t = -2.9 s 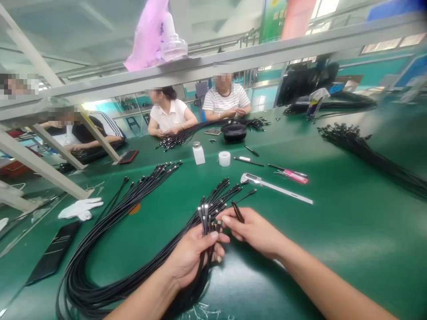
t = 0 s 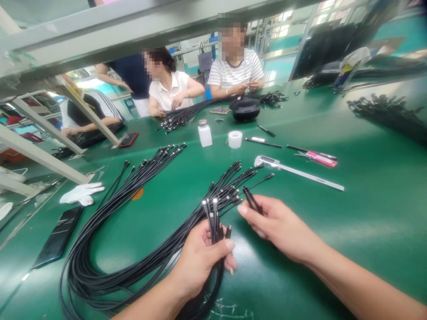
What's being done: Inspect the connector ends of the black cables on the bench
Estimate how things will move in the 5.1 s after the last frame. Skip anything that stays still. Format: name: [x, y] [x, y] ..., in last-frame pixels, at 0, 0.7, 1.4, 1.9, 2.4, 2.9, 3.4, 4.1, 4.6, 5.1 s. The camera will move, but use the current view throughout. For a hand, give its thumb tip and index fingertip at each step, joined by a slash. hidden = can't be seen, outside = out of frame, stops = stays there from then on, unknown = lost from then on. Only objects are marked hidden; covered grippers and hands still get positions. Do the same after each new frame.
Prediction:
black pen-shaped tool: [253, 203] [249, 213] [248, 217] [243, 216] [245, 222] [245, 220] [247, 214] [251, 214] [245, 219] [245, 221]
bunch of black cables: [216, 258] [214, 253] [214, 253] [217, 252] [221, 256] [222, 256] [226, 246] [222, 250] [222, 255] [222, 258]
left hand: [237, 239]/[226, 235] [232, 235]/[228, 228] [235, 239]/[225, 232] [238, 243]/[228, 232] [245, 250]/[235, 242] [242, 248]/[235, 241] [245, 257]/[235, 247] [234, 237]/[235, 236] [238, 246]/[224, 244] [242, 249]/[226, 246]
right hand: [236, 209]/[250, 220] [235, 220]/[242, 234] [233, 230]/[233, 233] [230, 230]/[237, 238] [227, 242]/[233, 242] [228, 242]/[240, 238] [227, 228]/[230, 236] [230, 235]/[245, 229] [228, 244]/[227, 237] [227, 243]/[226, 239]

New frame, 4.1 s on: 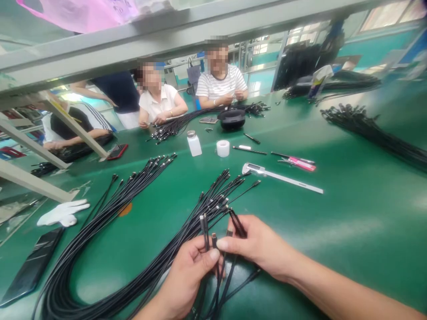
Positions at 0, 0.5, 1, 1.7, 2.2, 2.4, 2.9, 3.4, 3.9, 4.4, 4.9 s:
black pen-shaped tool: [238, 225] [233, 231] [233, 233] [248, 218] [236, 229] [236, 227] [236, 228] [246, 215] [242, 267] [249, 209] [269, 189]
bunch of black cables: [213, 265] [212, 270] [211, 274] [214, 270] [219, 277] [220, 277] [220, 277] [236, 299] [257, 313] stops
bunch of black cables: hidden hidden hidden hidden hidden hidden hidden hidden [186, 231] [189, 221] [212, 235]
left hand: [222, 251]/[224, 249] [227, 260]/[215, 259] [230, 262]/[216, 261] [221, 245]/[218, 255] [227, 257]/[220, 266] [225, 253]/[227, 268] [225, 252]/[224, 264] [243, 284]/[242, 290] [196, 230]/[193, 224] [208, 218]/[203, 206] [239, 244]/[229, 235]
right hand: [218, 249]/[234, 241] [216, 259]/[217, 251] [215, 258]/[215, 253] [223, 233]/[223, 227] [215, 253]/[215, 252] [215, 250]/[222, 247] [215, 251]/[224, 246] [227, 230]/[227, 221] [239, 288]/[252, 292] [229, 213]/[225, 216] [246, 188]/[241, 183]

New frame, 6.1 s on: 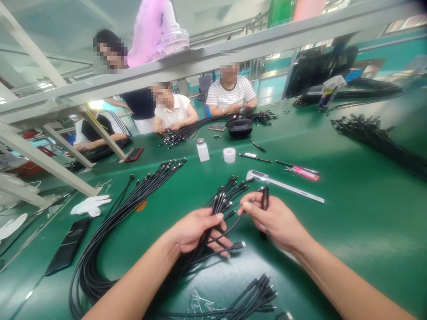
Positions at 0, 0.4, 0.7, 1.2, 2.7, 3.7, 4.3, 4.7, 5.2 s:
black pen-shaped tool: [264, 204] [242, 227] [245, 218] stops
bunch of black cables: [206, 233] [217, 237] [211, 235] [211, 236] [216, 238] [219, 240] stops
left hand: [226, 214]/[224, 225] [245, 250]/[240, 239] [229, 228]/[223, 225] [230, 241]/[223, 224] [229, 236]/[226, 226] [232, 239]/[231, 233] [228, 231]/[229, 228] [229, 237]/[226, 229] [231, 239]/[228, 230]
right hand: [241, 203]/[241, 207] [224, 231]/[225, 231] [227, 233]/[225, 220] [226, 229]/[229, 227] [225, 228]/[225, 221] [226, 223]/[230, 224] [225, 231]/[235, 224] [227, 233]/[232, 226] [226, 226]/[233, 225]

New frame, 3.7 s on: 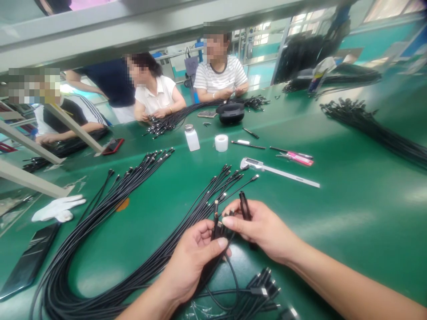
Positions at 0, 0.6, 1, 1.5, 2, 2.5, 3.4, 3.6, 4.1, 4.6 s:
black pen-shaped tool: [246, 212] [244, 212] [244, 212] [247, 211] [248, 211] [245, 212] [236, 221] [238, 215] [232, 214] [229, 212]
bunch of black cables: [215, 242] [213, 239] [213, 240] [214, 241] [213, 240] [213, 240] [199, 238] stops
left hand: [230, 239]/[228, 230] [225, 230]/[225, 224] [227, 237]/[221, 227] [228, 239]/[224, 228] [229, 240]/[222, 226] [227, 238]/[222, 224] [213, 220]/[208, 217] [211, 217]/[206, 214] stops
right hand: [222, 221]/[226, 221] [222, 231]/[231, 221] [224, 233]/[228, 223] [223, 225]/[230, 222] [222, 224]/[223, 218] [223, 221]/[217, 215] [218, 235]/[215, 220] [230, 217]/[228, 211] [228, 221]/[219, 211] [222, 219]/[216, 211]

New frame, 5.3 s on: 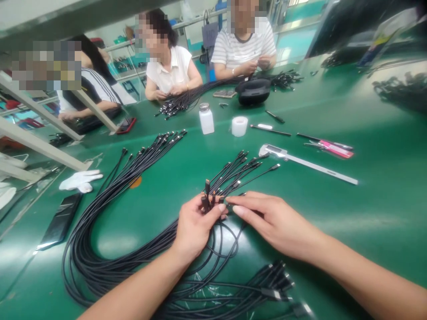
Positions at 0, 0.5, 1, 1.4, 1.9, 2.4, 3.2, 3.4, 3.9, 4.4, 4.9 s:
black pen-shaped tool: [255, 212] [258, 214] [258, 215] [259, 215] [261, 211] [263, 210] [257, 211] [272, 191] [264, 201] [261, 212] [261, 210]
bunch of black cables: [210, 222] [214, 223] [214, 223] [215, 223] [214, 222] [216, 223] [222, 231] stops
left hand: [226, 205]/[221, 200] [227, 208]/[226, 204] [229, 209]/[227, 205] [229, 209]/[227, 206] [229, 209]/[226, 205] [231, 211]/[227, 207] [247, 232]/[232, 222] [247, 231]/[231, 223] [245, 229]/[230, 222] stops
right hand: [235, 208]/[223, 202] [236, 209]/[222, 201] [238, 209]/[222, 203] [238, 209]/[222, 203] [242, 206]/[227, 203] [242, 203]/[235, 215] [238, 213]/[242, 223] [247, 188]/[263, 205] [242, 198]/[252, 213] [243, 212]/[239, 221] [241, 209]/[242, 218]

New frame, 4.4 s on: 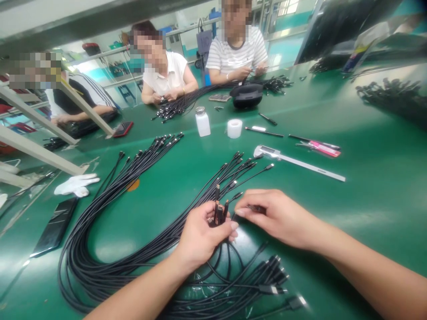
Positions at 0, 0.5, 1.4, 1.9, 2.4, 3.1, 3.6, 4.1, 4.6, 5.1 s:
left hand: [240, 227]/[228, 219] [240, 226]/[228, 219] [241, 226]/[228, 218] [234, 214]/[230, 213] [244, 226]/[234, 221] [233, 216]/[227, 211] [238, 227]/[227, 217] [233, 215]/[222, 212] [238, 221]/[230, 216] [238, 222]/[228, 220]
right hand: [239, 210]/[236, 219] [238, 207]/[239, 215] [243, 202]/[244, 211] [235, 206]/[249, 218] [232, 217]/[231, 219] [237, 216]/[241, 218] [232, 225]/[233, 221] [239, 221]/[250, 225] [235, 223]/[236, 221] [232, 221]/[227, 211]

